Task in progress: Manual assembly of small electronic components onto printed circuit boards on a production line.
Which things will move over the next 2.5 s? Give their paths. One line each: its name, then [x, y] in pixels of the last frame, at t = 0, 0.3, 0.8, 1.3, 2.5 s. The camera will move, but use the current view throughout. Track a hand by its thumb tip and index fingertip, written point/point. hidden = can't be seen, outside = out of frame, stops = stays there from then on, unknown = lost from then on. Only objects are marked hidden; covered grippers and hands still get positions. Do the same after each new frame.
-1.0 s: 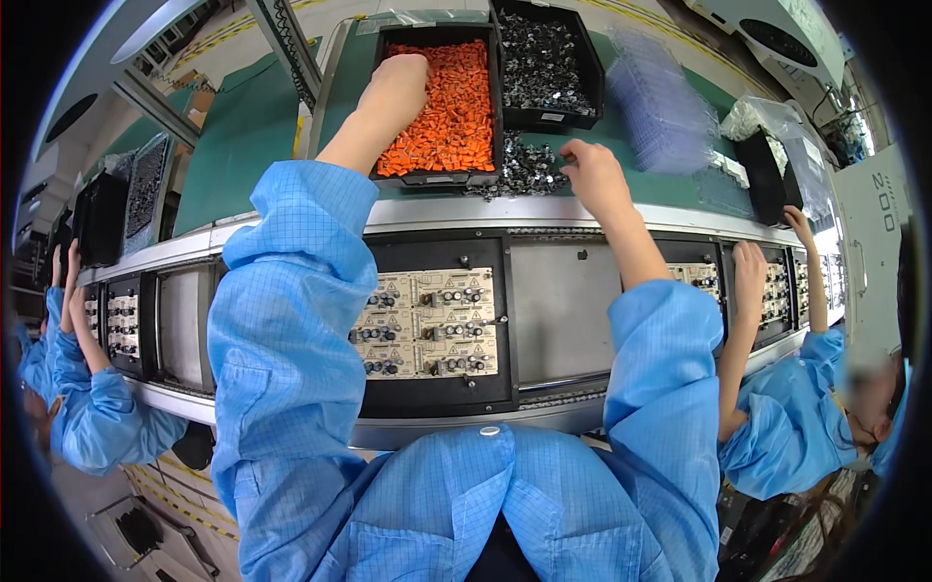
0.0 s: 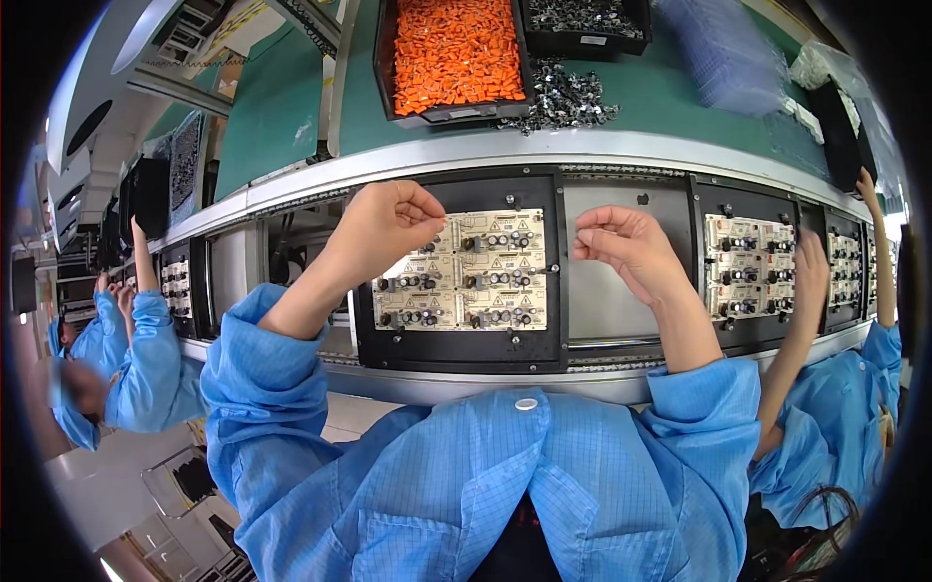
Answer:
small orange capacitor: [443, 220] [451, 225] [460, 222] hidden [466, 223]
small black and silver component: [577, 236] [560, 242] [599, 222] [603, 220] [541, 254]
left hand: [443, 226]/[437, 221] [451, 233]/[447, 228] [455, 232]/[449, 221] [456, 231]/[450, 225] [430, 45]/[434, 44]
right hand: [586, 233]/[578, 224] [572, 239]/[560, 231] [613, 227]/[598, 210] [615, 226]/[602, 208] [554, 257]/[539, 235]

